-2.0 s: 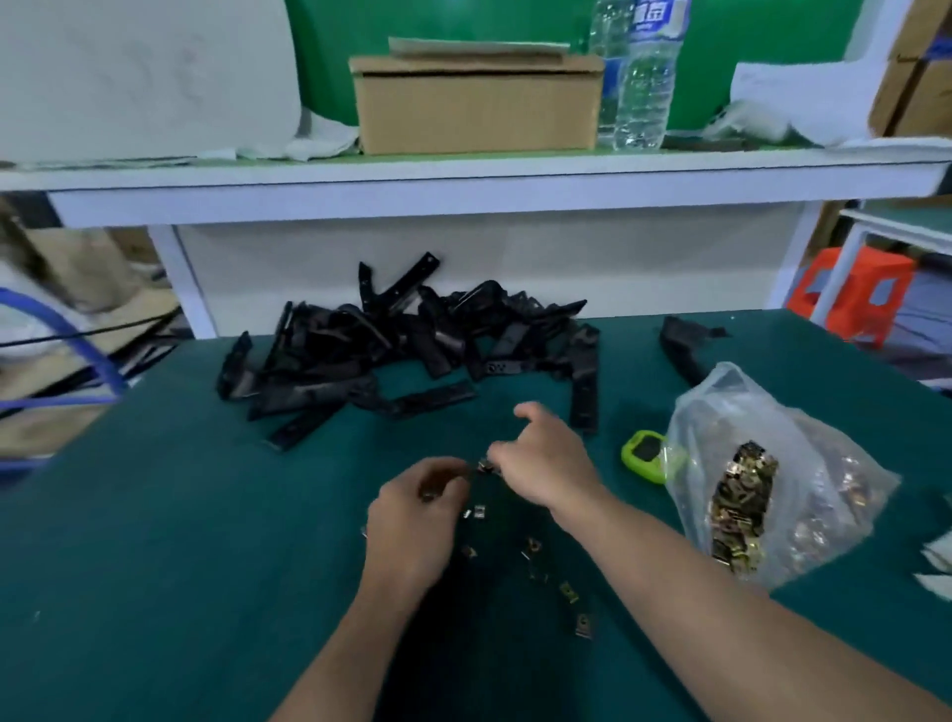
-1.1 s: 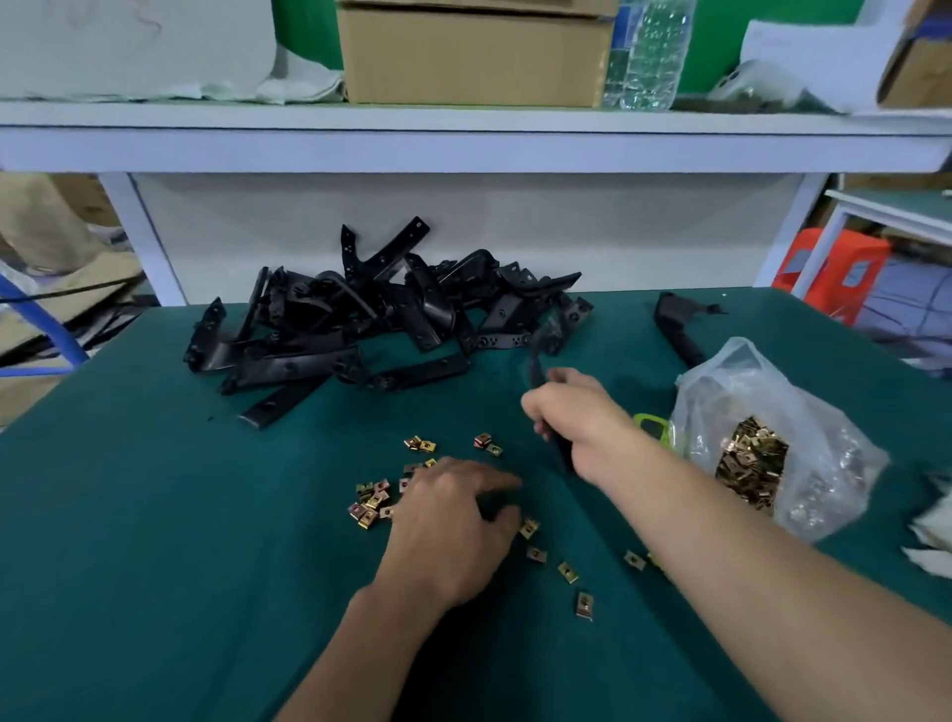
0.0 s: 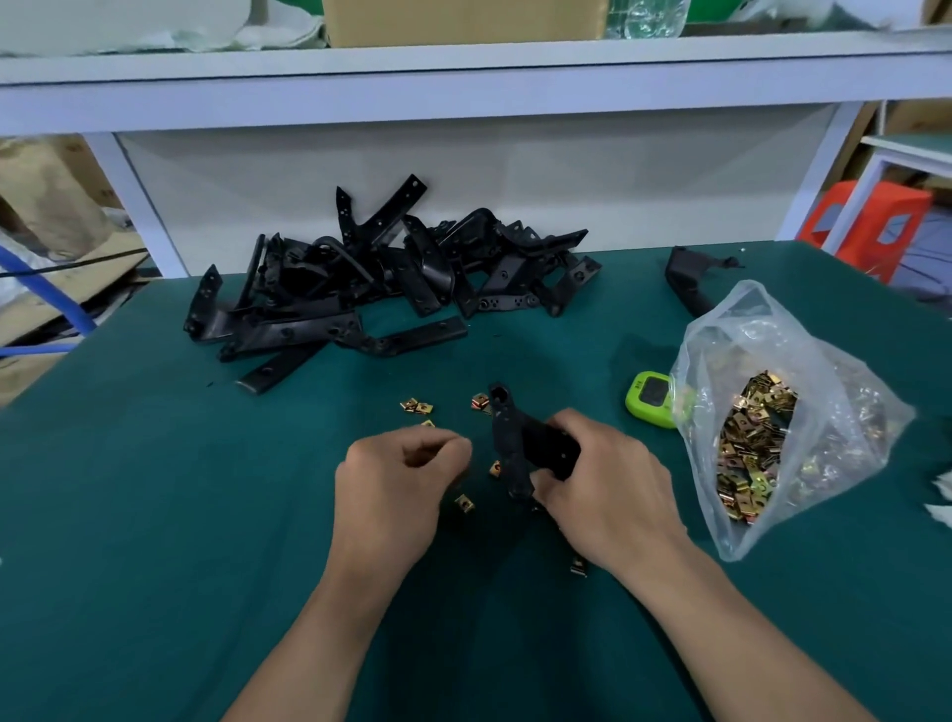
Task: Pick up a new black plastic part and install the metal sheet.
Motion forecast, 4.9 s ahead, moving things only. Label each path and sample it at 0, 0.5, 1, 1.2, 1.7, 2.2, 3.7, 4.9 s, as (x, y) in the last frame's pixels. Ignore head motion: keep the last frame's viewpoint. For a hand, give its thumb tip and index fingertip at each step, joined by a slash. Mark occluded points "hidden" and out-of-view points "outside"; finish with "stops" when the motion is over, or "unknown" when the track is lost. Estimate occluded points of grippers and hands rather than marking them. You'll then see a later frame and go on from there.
black plastic bracket: (533, 442) (527, 445) (526, 449) (529, 445) (528, 450) (506, 441) (575, 405) (553, 421)
brass metal clip: hidden (463, 431) hidden hidden hidden (466, 453) (543, 375) (516, 398)
left hand: (464, 444)/(472, 441) (471, 440)/(477, 416) (470, 425)/(493, 460) (477, 423)/(497, 449) (487, 433)/(513, 453) (487, 444)/(481, 488) (527, 508)/(530, 484) (471, 455)/(483, 446)
right hand: (537, 472)/(548, 443) (538, 479)/(544, 440) (537, 482)/(528, 425) (544, 477)/(531, 424) (551, 477)/(535, 435) (533, 472)/(518, 436) (560, 438)/(566, 414) (551, 454)/(547, 417)

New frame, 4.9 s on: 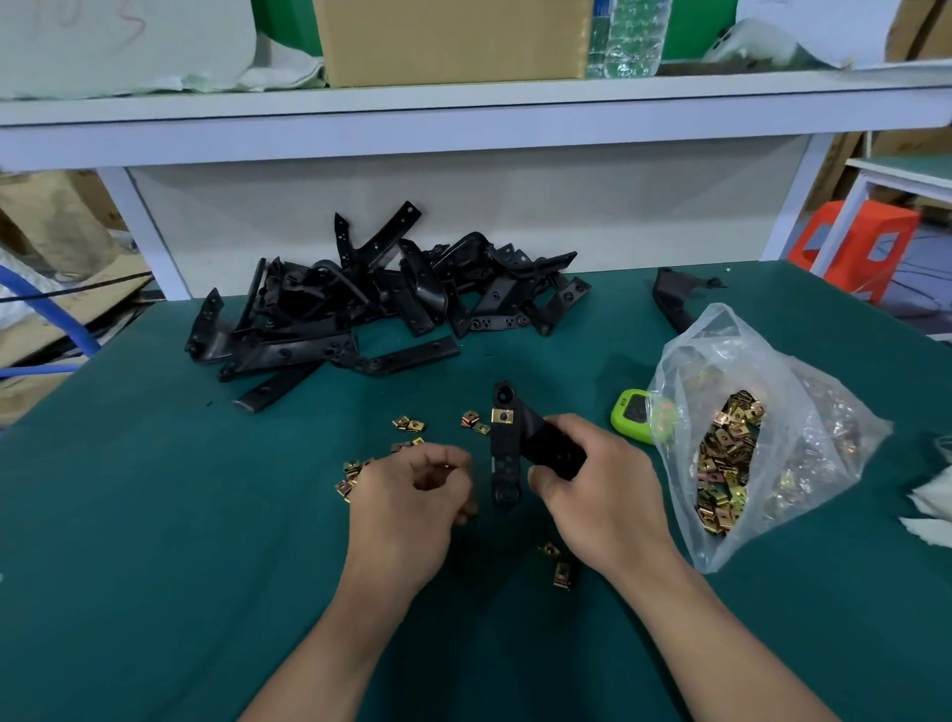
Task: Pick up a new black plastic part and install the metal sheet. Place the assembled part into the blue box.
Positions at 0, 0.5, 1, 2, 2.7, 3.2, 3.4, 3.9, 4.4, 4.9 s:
black plastic bracket: (535, 438) (536, 435) (530, 445) (523, 437) (479, 451) (670, 370) outside outside hidden hidden
brass metal clip: (503, 415) (504, 408) (492, 425) (492, 415) (434, 438) (595, 334) hidden hidden hidden hidden
brass metal clip: hidden (487, 465) (484, 474) (486, 464) (542, 426) (591, 391) hidden hidden hidden hidden
left hand: (458, 471)/(470, 462) (480, 470)/(496, 454) (479, 480)/(483, 443) (516, 473)/(496, 508) (451, 457)/(461, 426) (618, 364)/(623, 359) (927, 399)/(948, 418) outside outside (617, 351)/(658, 344)
right hand: (536, 470)/(532, 433) (539, 469)/(533, 433) (532, 479)/(519, 433) (522, 474)/(524, 427) (496, 499)/(490, 460) (740, 475)/(717, 439) outside outside outside (733, 323)/(716, 287)

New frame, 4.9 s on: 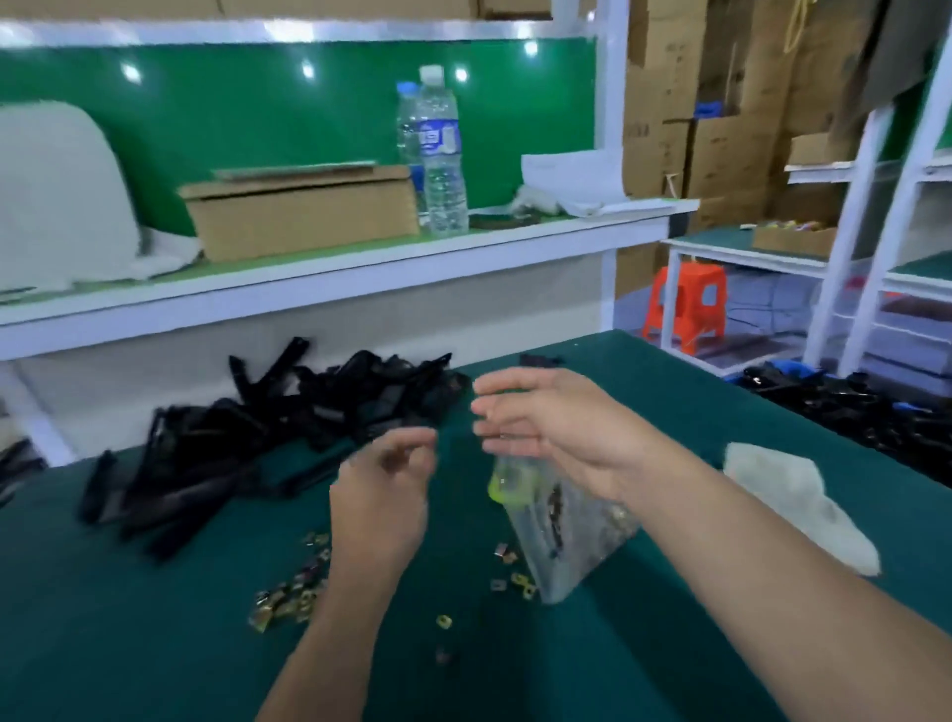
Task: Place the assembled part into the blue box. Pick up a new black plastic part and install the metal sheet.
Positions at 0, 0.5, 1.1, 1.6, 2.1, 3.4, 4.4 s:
black plastic bracket: (309, 476) (309, 476) (252, 494) (338, 523) (357, 542) (371, 543) (365, 547)
left hand: (423, 449)/(442, 440) (285, 578)/(291, 565) (240, 548)/(247, 569) (282, 557)/(286, 551) (312, 554)/(306, 567) (317, 556)/(313, 547) (308, 581)/(309, 554)
right hand: (482, 418)/(472, 394) (316, 494)/(310, 450) (294, 509)/(290, 484) (380, 544)/(396, 520) (379, 571)/(411, 552) (394, 570)/(422, 561) (393, 569)/(418, 557)

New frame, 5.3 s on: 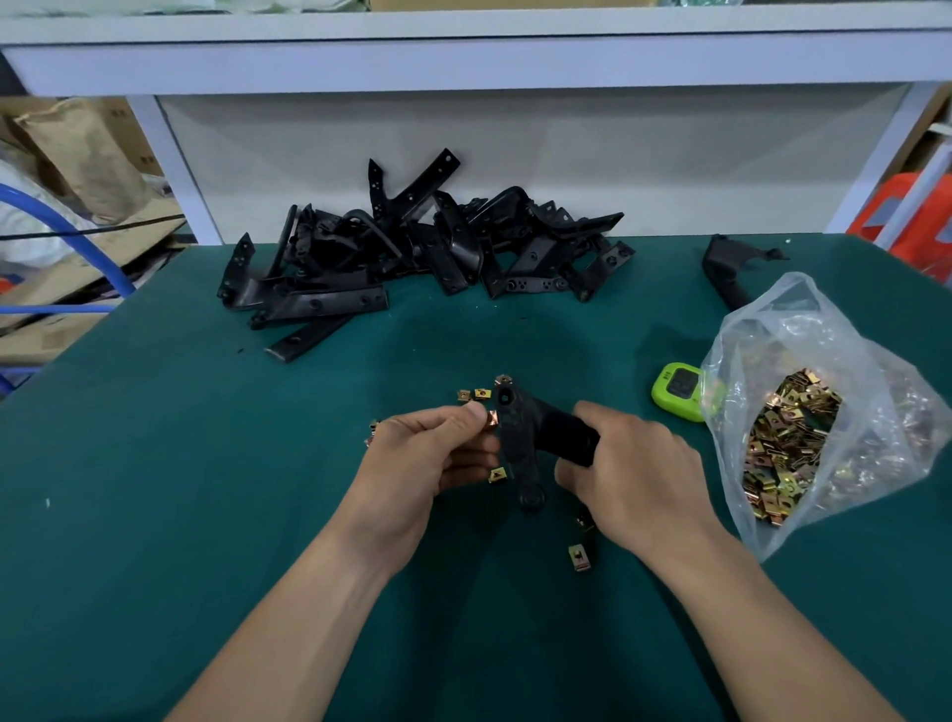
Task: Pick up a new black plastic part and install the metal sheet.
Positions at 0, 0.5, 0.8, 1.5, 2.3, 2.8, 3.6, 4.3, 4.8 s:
black plastic bracket: (544, 429) (541, 430) (532, 431) (514, 411) (523, 410) (568, 387) (570, 386) (563, 390) (563, 393)
brass metal clip: (491, 418) (494, 424) (488, 429) (461, 422) (475, 413) (536, 366) (540, 363) (530, 370) (527, 373)
brass metal clip: (497, 475) (497, 475) (497, 475) hidden hidden (499, 478) (479, 429) (471, 408) (472, 418)
left hand: (487, 402)/(502, 426) (484, 418)/(496, 428) (477, 424)/(489, 435) (491, 417)/(486, 449) (495, 410)/(490, 440) (484, 478)/(506, 474) (476, 406)/(486, 428) (475, 421)/(475, 391) (476, 418)/(469, 424)
right hand: (559, 459)/(587, 448) (554, 455)/(580, 445) (548, 453)/(573, 440) (535, 435)/(540, 425) (540, 430)/(552, 428) (580, 406)/(590, 406) (577, 405)/(586, 409) (573, 410)/(584, 423) (569, 413)/(582, 424)

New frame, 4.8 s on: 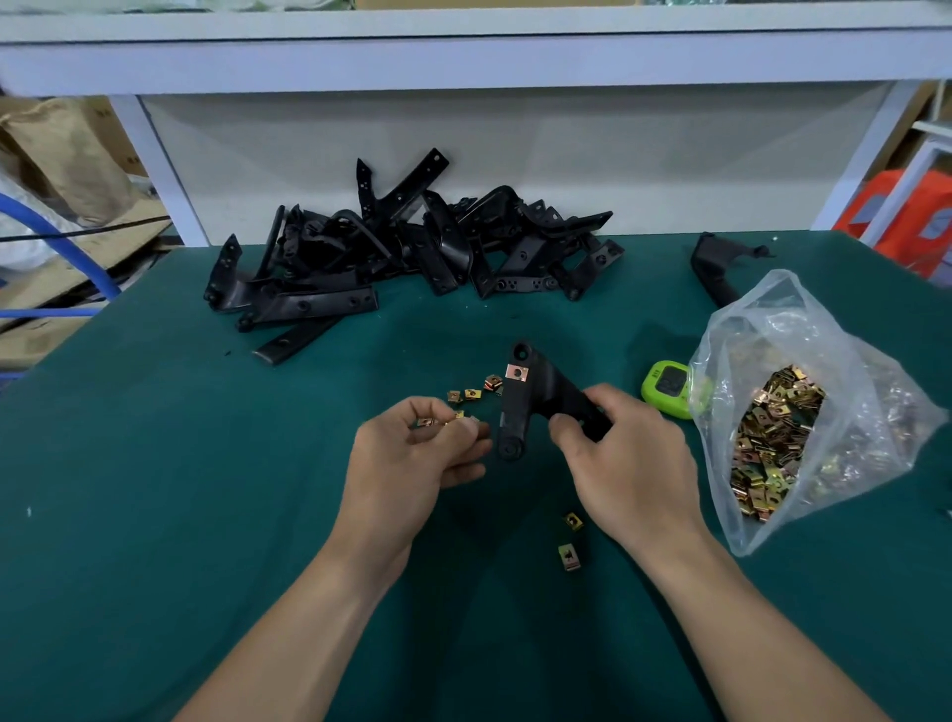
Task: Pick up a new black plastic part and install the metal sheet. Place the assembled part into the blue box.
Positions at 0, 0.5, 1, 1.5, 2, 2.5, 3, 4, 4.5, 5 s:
black plastic bracket: (552, 392) (534, 412) (537, 408) (534, 414) (534, 412) (526, 408) (531, 405) outside outside hidden
brass metal clip: (516, 372) (495, 397) (498, 395) (497, 402) (496, 403) (481, 405) (488, 394) outside hidden hidden
brass metal clip: (461, 418) (472, 427) (484, 437) (488, 451) (490, 456) (488, 450) (485, 444) hidden hidden hidden
left hand: (465, 419)/(458, 425) (483, 434)/(512, 409) (480, 436)/(477, 435) (492, 457)/(483, 457) (495, 461)/(487, 462) (509, 449)/(504, 414) (501, 433)/(471, 491) outside outside outside
right hand: (559, 412)/(571, 423) (546, 433)/(552, 430) (546, 432)/(555, 429) (546, 435)/(555, 430) (542, 435)/(549, 428) (540, 425)/(563, 433) (537, 421)/(553, 428) outside outside outside

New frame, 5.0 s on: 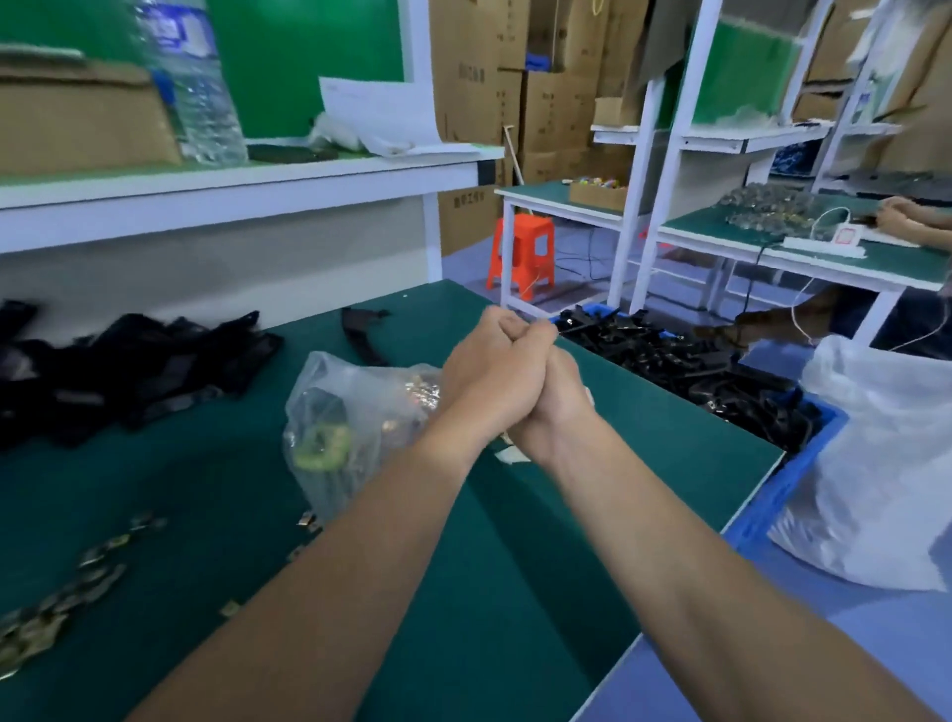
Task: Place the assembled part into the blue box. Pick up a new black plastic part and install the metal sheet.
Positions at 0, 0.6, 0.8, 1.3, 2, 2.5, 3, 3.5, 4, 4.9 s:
black plastic bracket: (143, 414) (143, 414) (143, 414) (135, 418) (108, 591) (127, 600) (131, 512) (125, 534) (160, 591) (164, 570)
left hand: (542, 321)/(535, 336) (2, 619)/(8, 594) (65, 613)/(65, 587) (41, 600)/(43, 578) (74, 595)/(78, 561) (4, 586)/(23, 612) (6, 605)/(37, 584) (58, 620)/(58, 607) (73, 610)/(62, 591) (67, 595)/(68, 576)
right hand: (504, 340)/(486, 341) (66, 512)/(64, 445) (99, 508)/(97, 443) (107, 445)/(137, 415) (146, 509)/(130, 517) (172, 574)/(154, 556) (169, 535)/(118, 499) (123, 534)/(121, 528) (194, 586)/(168, 538) (173, 587)/(173, 565)

